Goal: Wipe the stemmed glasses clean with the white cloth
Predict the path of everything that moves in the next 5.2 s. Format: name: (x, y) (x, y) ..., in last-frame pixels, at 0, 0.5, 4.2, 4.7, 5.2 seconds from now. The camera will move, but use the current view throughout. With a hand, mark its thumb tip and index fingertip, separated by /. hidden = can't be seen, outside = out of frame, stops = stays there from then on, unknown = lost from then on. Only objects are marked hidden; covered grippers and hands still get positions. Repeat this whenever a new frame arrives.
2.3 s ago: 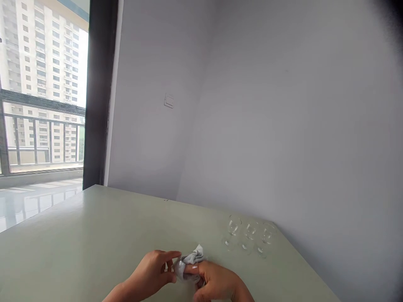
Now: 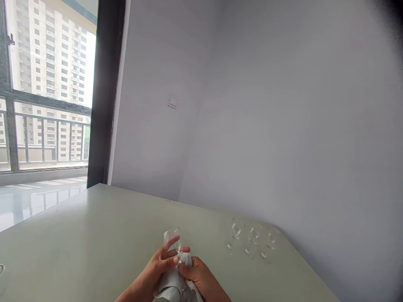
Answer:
white cloth: (179, 279) (187, 259) (158, 285) (181, 275) (198, 269)
clear stemmed glass: (174, 251) (159, 243) (289, 251) stops
clear stemmed glass: (1, 277) (1, 277) (1, 277) (83, 254) (136, 239)
left hand: (179, 253)/(179, 237) (167, 236)/(161, 232) unknown
right hand: (179, 261)/(175, 262) (189, 255)/(185, 253) (170, 286)/(172, 281) (188, 270)/(190, 272) (205, 245)/(201, 250)

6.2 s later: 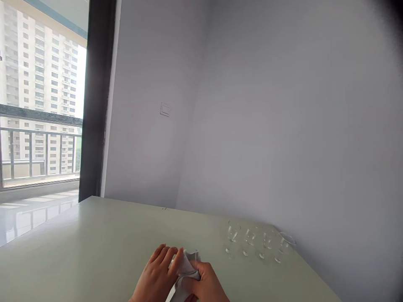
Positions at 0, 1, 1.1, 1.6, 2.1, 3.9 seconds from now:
white cloth: (185, 273) (194, 288) (196, 289) (193, 287) (188, 279) hidden
clear stemmed glass: (183, 264) (189, 286) (189, 287) (188, 285) (186, 265) (191, 263)
left hand: (167, 268)/(183, 252) (185, 295)/(178, 300) (184, 291)/outside outside/(174, 301) (178, 273)/(179, 270) (183, 257)/(186, 294)
right hand: (182, 283)/(178, 271) outside/(198, 293) outside/(202, 299) outside/(194, 282) (193, 277)/(187, 267) unknown

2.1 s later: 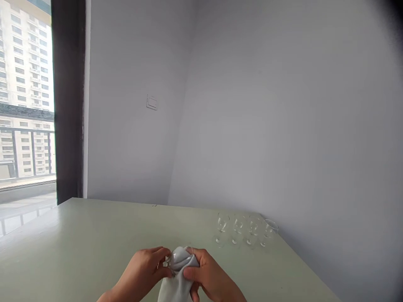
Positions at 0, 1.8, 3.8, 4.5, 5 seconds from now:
white cloth: (178, 273) hidden (159, 269) (181, 277) (165, 281)
clear stemmed glass: (175, 260) (180, 258) (156, 241) (151, 242) (143, 234)
left hand: (167, 269)/(169, 266) (172, 253)/(175, 288) (161, 241)/(164, 253) (165, 241)/(166, 239) (158, 235)/(159, 237)

